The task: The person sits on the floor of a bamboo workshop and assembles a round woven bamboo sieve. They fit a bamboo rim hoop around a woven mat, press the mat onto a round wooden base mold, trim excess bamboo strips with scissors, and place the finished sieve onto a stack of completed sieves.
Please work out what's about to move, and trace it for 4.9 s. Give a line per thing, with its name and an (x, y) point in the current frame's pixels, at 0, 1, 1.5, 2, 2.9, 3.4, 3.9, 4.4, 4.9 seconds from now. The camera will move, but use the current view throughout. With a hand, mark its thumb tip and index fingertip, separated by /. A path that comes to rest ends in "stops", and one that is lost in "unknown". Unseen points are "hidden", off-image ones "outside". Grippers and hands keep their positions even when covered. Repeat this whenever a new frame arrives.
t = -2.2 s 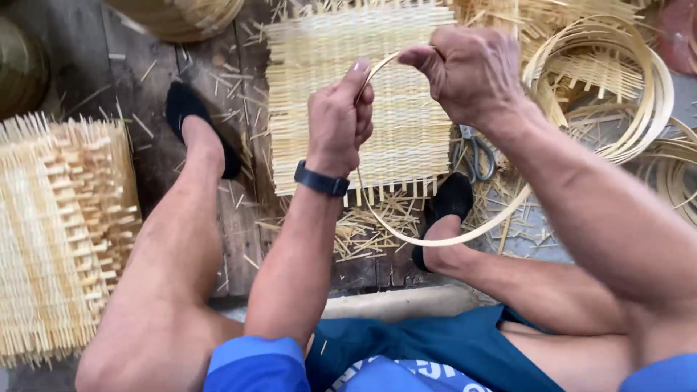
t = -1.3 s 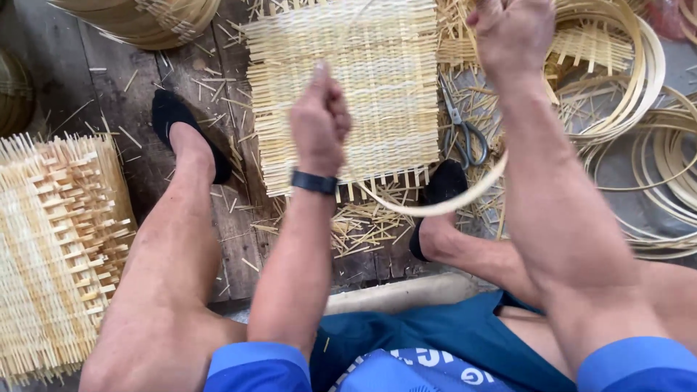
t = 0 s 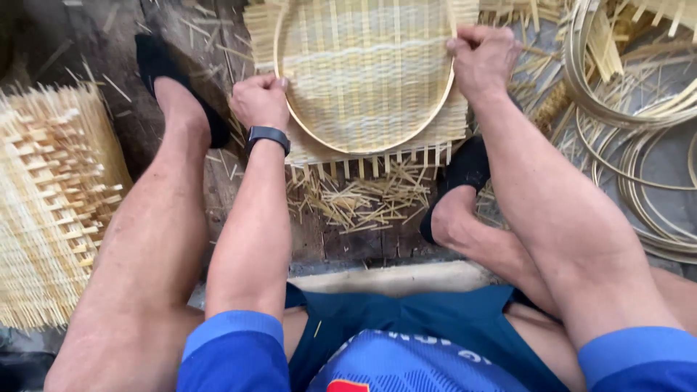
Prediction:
bamboo rim hoop: (365, 61) (378, 61) hidden hidden (380, 90) (377, 71) (374, 71) (368, 76) (367, 29)
woven bamboo mat: (365, 60) (365, 60) (377, 46) (369, 34) (383, 78) (382, 62) (369, 64) (363, 75) (367, 29)
right hand: (453, 39)/(458, 28) (462, 29)/(469, 28) (352, 153)/(352, 89) (388, 23)/outside outside/(425, 4) outside outside outside (652, 49)/(652, 47)

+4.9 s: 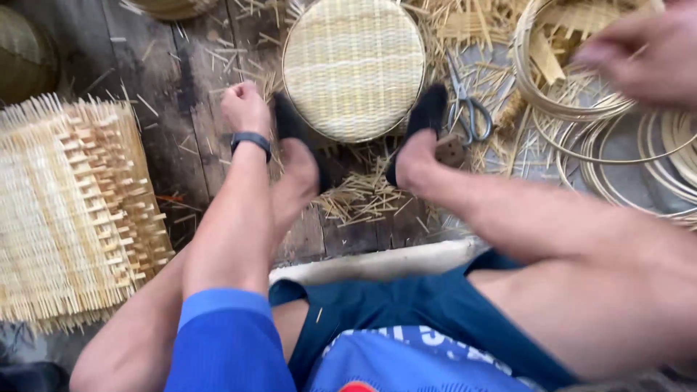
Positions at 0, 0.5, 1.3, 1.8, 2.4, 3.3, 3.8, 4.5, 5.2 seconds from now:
bamboo rim hoop: (354, 69) (347, 95) hidden hidden (353, 109) (355, 105) (361, 106) (354, 107) (356, 116)
woven bamboo mat: (354, 69) (347, 95) (351, 89) (361, 97) (353, 105) (355, 102) (361, 104) (354, 106) (356, 114)
round dark wooden mold: hidden hidden (353, 83) (366, 90) (357, 98) (358, 96) (366, 97) (360, 96) (360, 109)
large metal scissors: (465, 88) (465, 88) (465, 88) (465, 88) (463, 121) (443, 86) (431, 66) (440, 71) (414, 63)
left hand: (249, 85)/(250, 91) (273, 72)/(273, 77) (331, 87)/(280, 87) (352, 110)/(310, 75) (398, 107)/(357, 65) (385, 114)/(369, 63) (382, 125)/(385, 68) (363, 138)/(392, 101) (355, 148)/(387, 130)
right hand: (578, 57)/(580, 56) (409, 81)/(414, 88) (405, 66)/(410, 34) (372, 104)/(364, 57) (465, 152)/(489, 130) (450, 105)/(466, 105) (444, 84)/(465, 73) (455, 86)/(458, 77) (424, 72)/(441, 57)

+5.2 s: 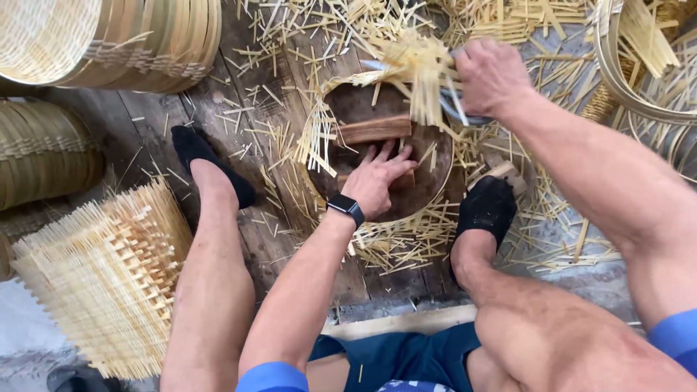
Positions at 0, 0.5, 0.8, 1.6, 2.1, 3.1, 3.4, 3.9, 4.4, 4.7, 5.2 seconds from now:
bamboo rim hoop: (381, 147) (373, 149) (381, 154) (379, 146) (376, 152) (371, 140) (368, 139) (374, 142) (374, 144) (375, 149) (375, 151)
woven bamboo mat: (381, 145) (373, 148) (381, 152) (379, 145) (376, 150) (369, 138) (367, 138) (373, 140) hidden hidden hidden
round dark wooden mold: (380, 148) (373, 153) (380, 157) (380, 150) (374, 155) (371, 140) (368, 139) (374, 143) (374, 146) (375, 151) (375, 152)
large metal scissors: (436, 87) (433, 87) (441, 85) (455, 75) (438, 76) (454, 89) (461, 85) (441, 79) (435, 80) (429, 82) (519, 50)
left hand: (380, 191)/(413, 167) (417, 133)/(345, 136) (426, 156)/(362, 128) (413, 193)/(383, 128) (393, 204)/(390, 135) (385, 126)/(370, 108) (388, 128)/(375, 109) (407, 137)/(390, 117) (416, 163)/(404, 135) (414, 174)/(408, 148) (403, 226)/(412, 193)
right hand: (455, 85)/(475, 61) (476, 86)/(481, 69) (471, 96)/(486, 81) (492, 77)/(496, 66) (474, 75)/(478, 65) (465, 101)/(502, 77) (474, 93)/(504, 80) (462, 81)/(487, 63) (466, 94)/(478, 64) (491, 34)/(481, 40) (520, 91)/(559, 59)

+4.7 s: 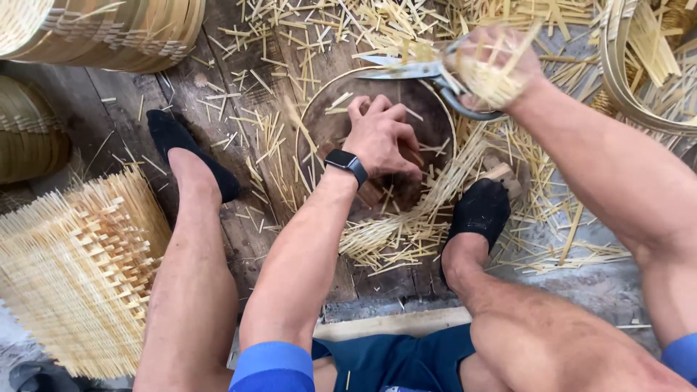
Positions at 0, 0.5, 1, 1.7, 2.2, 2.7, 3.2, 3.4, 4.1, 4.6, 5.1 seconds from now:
bamboo rim hoop: (376, 143) (376, 146) (376, 146) (388, 153) (393, 157) (397, 155) (396, 140) (399, 132) (397, 138) (368, 114) (400, 86)
round dark wooden mold: (376, 145) (376, 147) (376, 147) (388, 154) (393, 159) (396, 156) (395, 142) (398, 135) (396, 142) (379, 128) (405, 108)
large metal scissors: (436, 74) (534, 43) (550, 55) stops
left hand: (417, 173)/(412, 145) (402, 225)/(413, 191) unknown
right hand: (505, 25)/(494, 31) (528, 87)/(572, 54) (463, 124)/(466, 117) (454, 129)/(461, 129) (459, 156)/(461, 151) (459, 152)/(468, 160) (467, 136)/(477, 127) (470, 136)/(471, 131) (466, 146)/(479, 135) (383, 134)/(403, 109) (395, 129)/(396, 100)

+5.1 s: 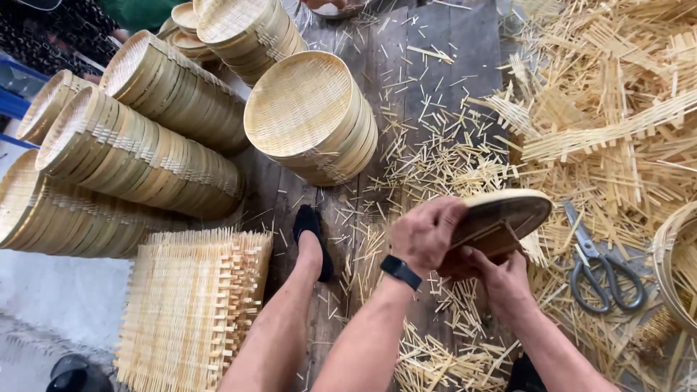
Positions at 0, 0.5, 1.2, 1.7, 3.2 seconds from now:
bamboo rim hoop: (485, 223) (443, 237) (446, 250) (475, 232) (293, 84)
woven bamboo mat: hidden (443, 237) (446, 250) (475, 232) (293, 84)
round dark wooden mold: (488, 231) (515, 321) (466, 233) stops
left hand: (460, 214)/(455, 203) (414, 213)/(414, 210) (384, 199)/(380, 221) (526, 301)/(526, 273) (280, 234)/(246, 207)
right hand: (468, 254)/(471, 239) (532, 311)/(526, 297) (509, 329)/(504, 325) (507, 331)/(513, 320) (509, 315)/(511, 312)

